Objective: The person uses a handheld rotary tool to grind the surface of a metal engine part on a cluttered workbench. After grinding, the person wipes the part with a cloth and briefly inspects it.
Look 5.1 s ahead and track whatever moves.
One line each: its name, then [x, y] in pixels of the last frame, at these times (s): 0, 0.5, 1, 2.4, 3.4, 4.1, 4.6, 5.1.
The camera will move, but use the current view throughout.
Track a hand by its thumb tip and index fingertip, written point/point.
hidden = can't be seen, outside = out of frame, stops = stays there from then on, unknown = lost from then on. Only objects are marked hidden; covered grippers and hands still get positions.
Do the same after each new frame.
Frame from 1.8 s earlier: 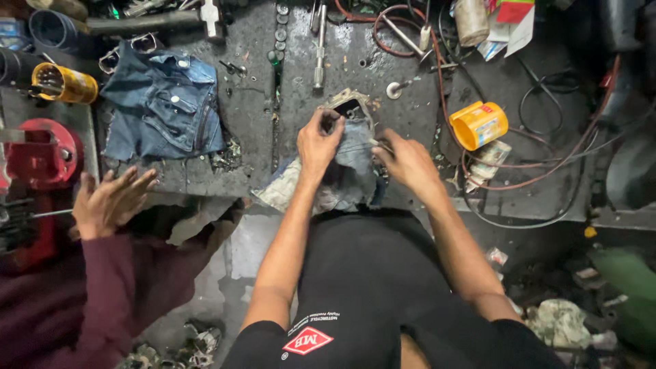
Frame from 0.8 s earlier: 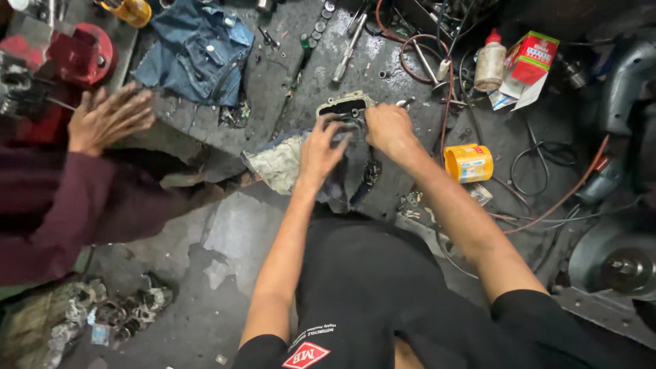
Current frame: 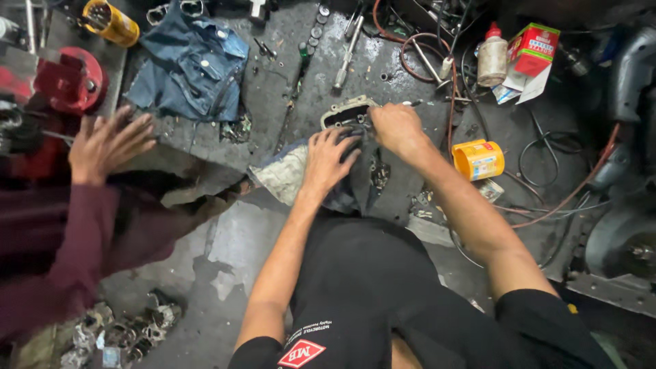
metal engine cylinder head: [350, 118] [359, 114] [359, 114] [347, 115] [321, 100] [321, 101] [319, 95] [306, 110]
grey-blue denim rag: [313, 174] [316, 157] [302, 149] [294, 145] [310, 162] [310, 151] [305, 152] [300, 153]
left hand: [356, 155]/[357, 137] [269, 126]/[263, 116] [271, 136]/[274, 119] [324, 146]/[314, 90] [300, 130]/[309, 89] [304, 125]/[309, 88] [313, 123]/[313, 87] [315, 140]/[310, 108]
right hand: [379, 131]/[381, 122] [392, 129]/[378, 108] [378, 129]/[373, 113] [361, 132]/[367, 148] [319, 129]/[325, 128] [330, 134]/[331, 134] [329, 103]/[329, 104] [377, 98]/[383, 122]

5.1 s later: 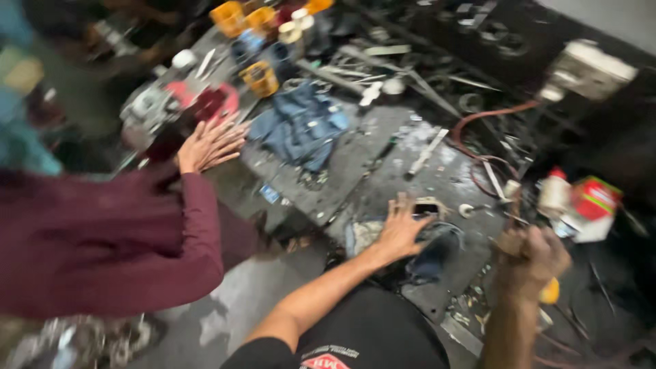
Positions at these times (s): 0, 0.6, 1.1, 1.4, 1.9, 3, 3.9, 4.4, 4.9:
metal engine cylinder head: [426, 215] [438, 211] [438, 211] [438, 211] [438, 211] [438, 211] [442, 212] [435, 215] [435, 215]
grey-blue denim rag: [405, 249] [413, 250] [401, 251] [406, 248] [403, 243] [387, 237] [374, 242] [393, 246] [395, 247]
long-nose metal pliers: [518, 220] hidden hidden hidden hidden hidden hidden [433, 241] [418, 235]
left hand: [423, 244]/[434, 215] [400, 258]/[402, 239] [390, 257]/[401, 245] [409, 234]/[409, 224] [411, 225]/[403, 221] [410, 223]/[400, 223] [409, 217]/[411, 238] [421, 231]/[412, 248] [408, 231]/[398, 231]
right hand: [532, 235]/[527, 258] [422, 261]/[433, 242] [412, 262]/[418, 246] [427, 247]/[428, 249] [462, 239]/[465, 238] [397, 251]/[401, 244] [407, 212]/[418, 195] [443, 240]/[461, 224] [437, 238]/[465, 227]

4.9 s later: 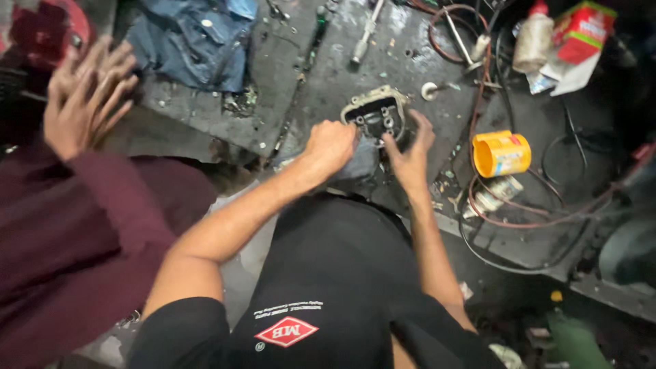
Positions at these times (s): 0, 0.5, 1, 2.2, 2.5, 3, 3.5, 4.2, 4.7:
metal engine cylinder head: [375, 118] [374, 117] [373, 116] [383, 122] [389, 123] [392, 115] [389, 121] [383, 117] [393, 124]
grey-blue denim rag: [346, 162] [347, 161] [347, 162] [304, 181] [299, 184] [312, 163] [317, 170] [314, 154] [307, 173]
long-nose metal pliers: [367, 140] [348, 140] [349, 134] hidden hidden hidden hidden hidden hidden
left hand: [354, 140]/[345, 142] [350, 133]/[352, 155] [355, 137]/[352, 143] [381, 161]/[367, 160] [372, 155]/[368, 157] [394, 156]/[387, 155] [391, 153]/[383, 155] [382, 177]/[366, 176] [359, 169]/[366, 139]
right hand: [387, 137]/[413, 114] [381, 128]/[404, 103] [373, 137]/[403, 99] [382, 139]/[407, 105] [387, 138]/[414, 108] [393, 137]/[423, 106] [389, 137]/[416, 105] [379, 136]/[397, 103] [372, 178]/[372, 157]

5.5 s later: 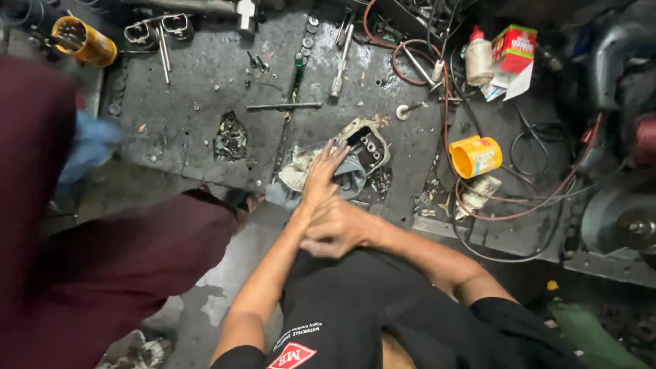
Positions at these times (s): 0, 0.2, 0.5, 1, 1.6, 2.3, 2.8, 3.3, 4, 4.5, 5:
metal engine cylinder head: [363, 147] [363, 147] [363, 147] [363, 147] [363, 147] [362, 145] [379, 132] [425, 119] [367, 116] [372, 102] [378, 100]
grey-blue denim rag: [323, 174] [316, 171] [303, 124] [260, 99] stops
long-nose metal pliers: hidden [360, 185] [428, 177] [643, 150] [356, 31] stops
left hand: [345, 184]/[350, 148] [347, 179]/[355, 158] [289, 109]/[288, 84] [341, 155]/[348, 135] [309, 146]/[309, 142] [363, 181]/[363, 133] [374, 188]/[350, 122] [397, 177]/[390, 125] [366, 156]/[356, 108] [381, 136]/[344, 84] [363, 123]/[358, 94]
right hand: [312, 237]/[328, 234] [368, 194]/[379, 203] [480, 156]/[471, 177] outside/[652, 169] [485, 97]/[464, 104] [376, 147]/[384, 132] [424, 178]/[434, 151] [435, 196]/[471, 197] [376, 151]/[374, 132] [390, 157]/[391, 138] [370, 168]/[370, 157]

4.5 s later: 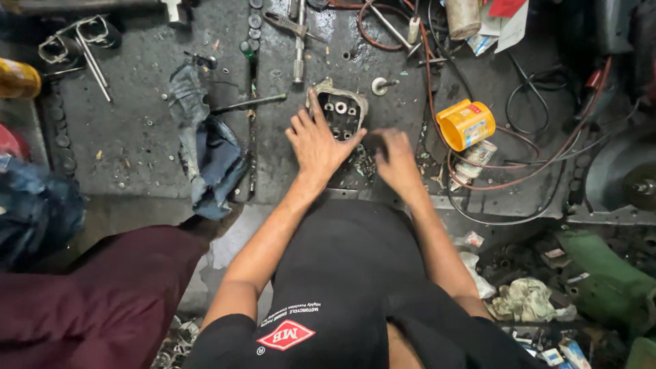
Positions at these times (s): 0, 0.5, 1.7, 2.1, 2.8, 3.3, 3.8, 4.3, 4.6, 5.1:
metal engine cylinder head: [339, 113] [340, 121] [358, 132] stops
left hand: [363, 134]/[307, 90] [338, 129]/[324, 100] [362, 183]/[367, 165] [351, 191]/[371, 174] [354, 189]/[362, 177] [360, 190]/[367, 176] [412, 183]/[429, 151] [329, 119]/[353, 110] [319, 90]/[331, 97] [217, 11]/outside
right hand: [379, 151]/[375, 131] [360, 169]/[357, 156] [380, 159]/[379, 156] [382, 157]/[382, 153] [377, 157]/[377, 153] [378, 156]/[378, 152] [403, 142]/[388, 145] [438, 145]/[421, 114] [412, 148]/[406, 134] [409, 150]/[400, 141]

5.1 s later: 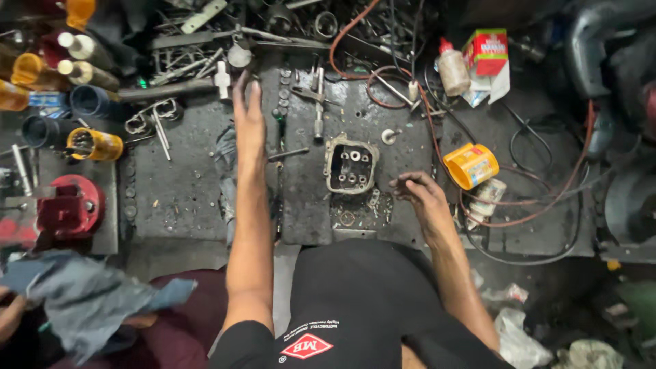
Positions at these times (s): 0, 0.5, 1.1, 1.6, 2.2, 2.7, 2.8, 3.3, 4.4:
metal engine cylinder head: [351, 166] [351, 166] [361, 162] [393, 145] [456, 284] outside outside outside outside
left hand: [258, 86]/[249, 70] [360, 200]/[355, 148] [351, 195]/[364, 144] [374, 180]/[396, 176] [389, 295]/[424, 362] [394, 362]/outside outside outside outside
right hand: [409, 183]/[400, 177] [390, 193]/[388, 173] [386, 182]/[388, 166] [411, 162]/[434, 123] [477, 230]/[511, 149] [526, 306]/[595, 219] [532, 330]/[605, 248] outside outside

